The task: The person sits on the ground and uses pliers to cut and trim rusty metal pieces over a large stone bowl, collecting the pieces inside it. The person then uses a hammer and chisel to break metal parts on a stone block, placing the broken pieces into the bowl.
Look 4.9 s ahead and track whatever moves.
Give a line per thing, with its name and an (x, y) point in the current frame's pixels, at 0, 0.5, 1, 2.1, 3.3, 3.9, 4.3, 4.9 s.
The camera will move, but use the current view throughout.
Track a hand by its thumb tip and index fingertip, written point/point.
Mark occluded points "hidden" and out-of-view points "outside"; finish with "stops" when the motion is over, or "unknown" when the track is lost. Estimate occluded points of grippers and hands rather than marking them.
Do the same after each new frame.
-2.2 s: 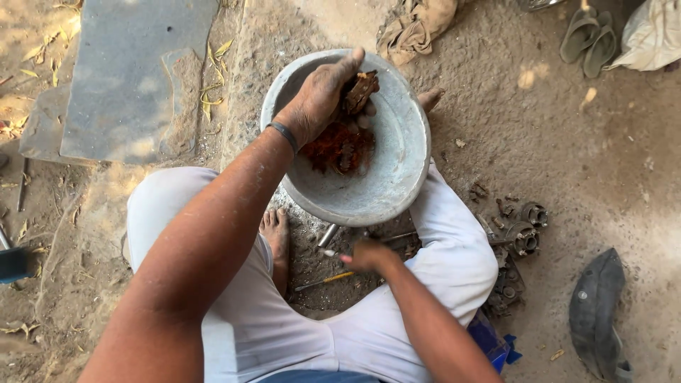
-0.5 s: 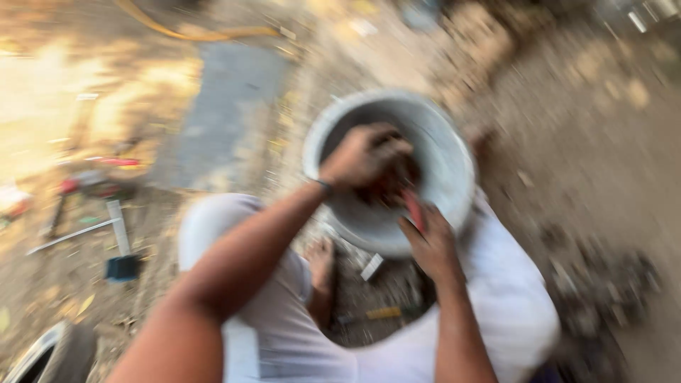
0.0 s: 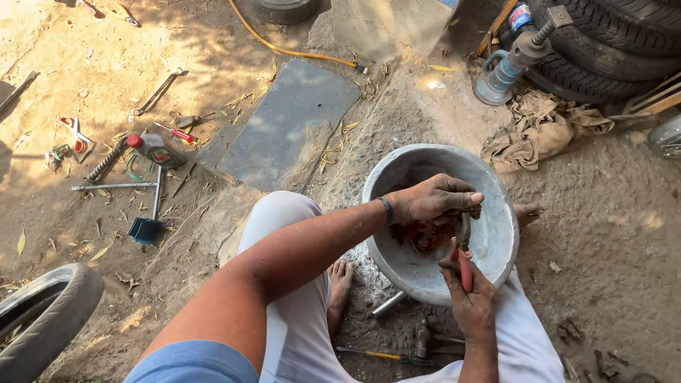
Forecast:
red-handled pliers: (462, 248) (459, 240) (453, 251) (445, 269) (426, 284) (412, 291) (439, 277) (467, 263)
rusty metal piece with copper windings: (469, 207) (463, 193) (465, 203) (458, 230) (435, 244) (426, 246) (454, 228) (470, 224)
left hand: (477, 196)/(478, 211) (474, 194)/(474, 190) (473, 192)/(475, 196) (458, 224)/(448, 229) (455, 242)/(448, 247) (455, 226)/(450, 251) (462, 244)/(477, 232) (471, 228)/(470, 220)
right hand: (444, 270)/(446, 258) (440, 264)/(447, 248) (435, 272)/(439, 255) (429, 294)/(434, 279) (414, 312)/(424, 289) (403, 329)/(392, 323) (430, 310)/(425, 296) (450, 290)/(463, 269)

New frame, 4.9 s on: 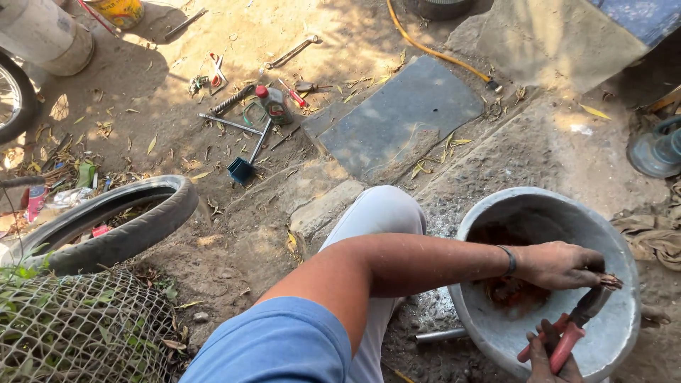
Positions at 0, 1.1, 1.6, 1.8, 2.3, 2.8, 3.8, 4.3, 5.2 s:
red-handled pliers: (571, 322) (527, 317) (539, 322) (544, 319) (559, 315) (570, 317) (560, 308) (570, 315) (567, 305)
rusty metal piece with copper windings: (604, 280) (564, 277) (582, 283) (587, 278) (589, 269) (608, 280) (605, 269) (625, 273) (607, 262)
left hand: (607, 284)/(604, 275) (584, 296)/(555, 281) (602, 301)/(586, 289) (608, 302)/(585, 285) (617, 288)/(586, 269) (608, 289)/(591, 264) (626, 290)/(616, 266) (647, 292)/(625, 268) (621, 237)/(615, 264)
right hand: (538, 342)/(561, 326) (499, 336)/(502, 337) (519, 346)/(500, 334) (521, 341)/(503, 328) (536, 336)/(519, 325) (542, 337)/(528, 326) (537, 332)/(519, 318) (560, 345)/(537, 345) (557, 341)/(535, 341)

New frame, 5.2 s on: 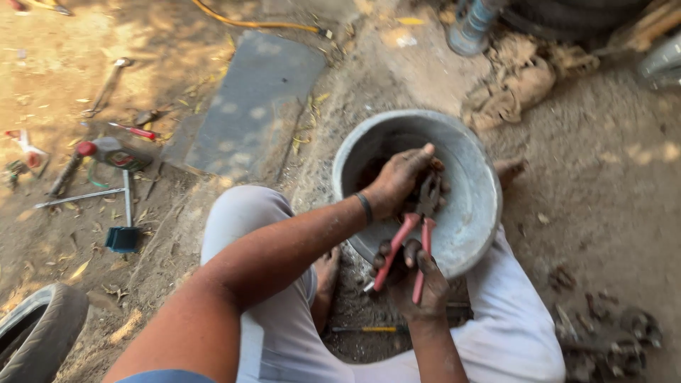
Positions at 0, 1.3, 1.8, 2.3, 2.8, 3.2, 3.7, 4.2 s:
red-handled pliers: (420, 219) (426, 215) (428, 208) (450, 207) (457, 206) (451, 204) (445, 203) (467, 200)
rusty metal piece with copper windings: (432, 167) (440, 156) (442, 158) (437, 159) (427, 149) (432, 141) (435, 145) (445, 151)
left hand: (429, 143)/(440, 164) (457, 164)/(445, 150) (456, 141)/(448, 154) (445, 127)/(435, 149) (433, 148)/(432, 138) (438, 148)/(431, 141) (439, 152)/(438, 146) (449, 130)/(449, 148)
right hand: (425, 253)/(411, 262) (410, 242)/(428, 223) (423, 239)/(408, 238) (445, 232)/(428, 232) (452, 228)/(436, 228) (442, 230)/(429, 224) (436, 238)/(423, 213) (444, 245)/(455, 206)

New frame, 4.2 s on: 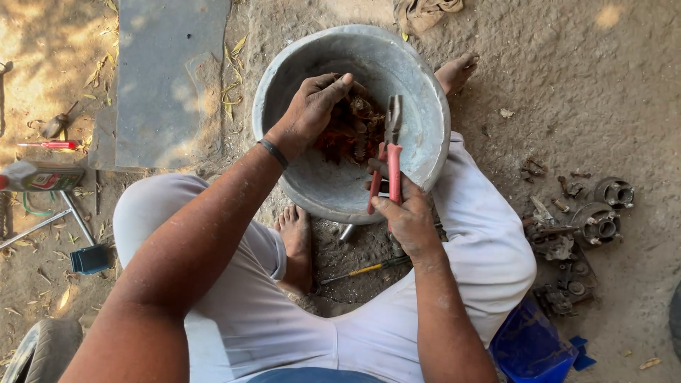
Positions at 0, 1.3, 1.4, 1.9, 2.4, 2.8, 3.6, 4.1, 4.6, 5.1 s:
red-handled pliers: (389, 148) (374, 155) (372, 156) (361, 151) (359, 154) (361, 155) (366, 159) (385, 149) (384, 149) (398, 134)
rusty metal piece with copper windings: (354, 101) (348, 105) (353, 98) (354, 87) (344, 89) (346, 91) (345, 96) (357, 79) (350, 66) (362, 64)
left hand: (349, 78)/(359, 95) (365, 87)/(362, 99) (363, 79)/(368, 95) (355, 73)/(353, 87) (353, 80)/(335, 91) (354, 83)/(339, 96) (341, 72)/(340, 81) (354, 50)/(362, 58) (355, 58)/(355, 56) (369, 64)/(372, 48)
right hand: (377, 201)/(381, 156) (377, 190)/(377, 185) (376, 190)/(370, 190) (359, 186)/(355, 184) (357, 192)/(364, 196) (362, 196)/(377, 199) (368, 197)/(380, 204) (382, 187)/(394, 184) (388, 184)/(398, 172) (394, 174)/(404, 157)

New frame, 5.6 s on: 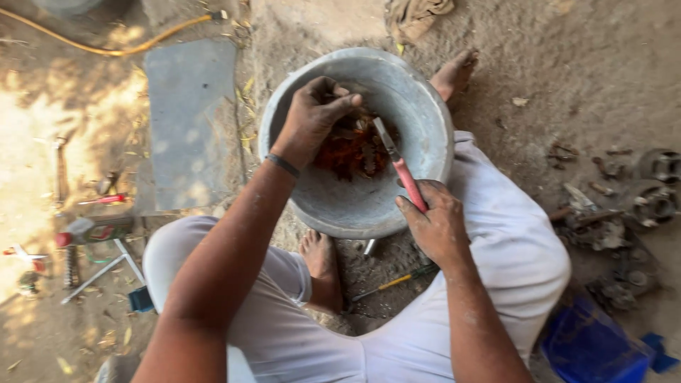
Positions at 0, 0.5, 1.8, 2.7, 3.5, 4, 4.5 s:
red-handled pliers: (397, 161) (392, 161) (382, 170) (358, 174) (381, 167) (377, 173) (379, 173)
rusty metal piece with copper windings: (345, 101) (346, 98) (349, 122) (346, 102) (359, 111) stops
left hand: (359, 98)/(345, 96) (363, 99)/(350, 89) (363, 121)/(355, 116) (329, 67)/(346, 86) (362, 96)/(356, 99) (380, 123)/(369, 112) (371, 109)/(362, 104)
right hand: (399, 201)/(409, 186) (395, 200)/(404, 181) (389, 207)/(394, 183) (369, 206)/(357, 215) (379, 205)/(375, 195) (384, 207)/(377, 205) (388, 205)/(379, 203)

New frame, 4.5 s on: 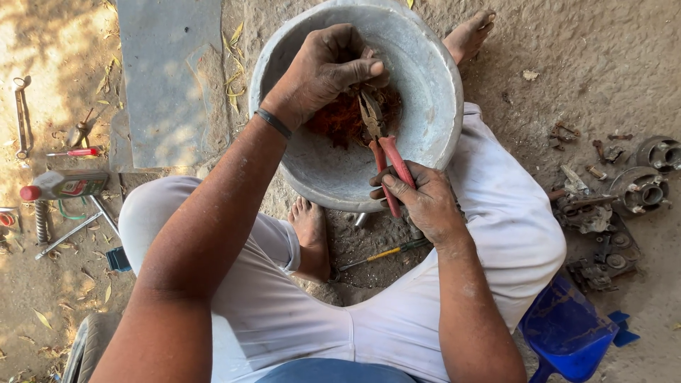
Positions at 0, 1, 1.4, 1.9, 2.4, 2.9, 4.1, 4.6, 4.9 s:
red-handled pliers: (381, 141) (375, 137) (357, 151) (389, 132) (388, 133) (381, 139) (386, 133) (405, 125) (404, 126)
rusty metal piece with copper windings: (367, 72) (353, 65) (328, 44) (362, 60) (360, 78) (366, 80) (353, 71) (369, 55) (363, 56)
left hand: (381, 69)/(370, 62) (352, 31)/(361, 54) outside/(300, 8) (358, 24)/(364, 35) (381, 56)/(373, 56) (387, 63)/(377, 67) (363, 21)/(367, 47) (357, 70)/(382, 25) (358, 61)/(378, 29)
right hand: (388, 177)/(378, 174) (378, 173)/(371, 181) (363, 188)/(353, 190) (386, 171)/(393, 160) (383, 174)/(396, 149) (381, 177)/(391, 170) (381, 175)/(393, 139) (395, 166)/(410, 135) (395, 169)/(409, 139)

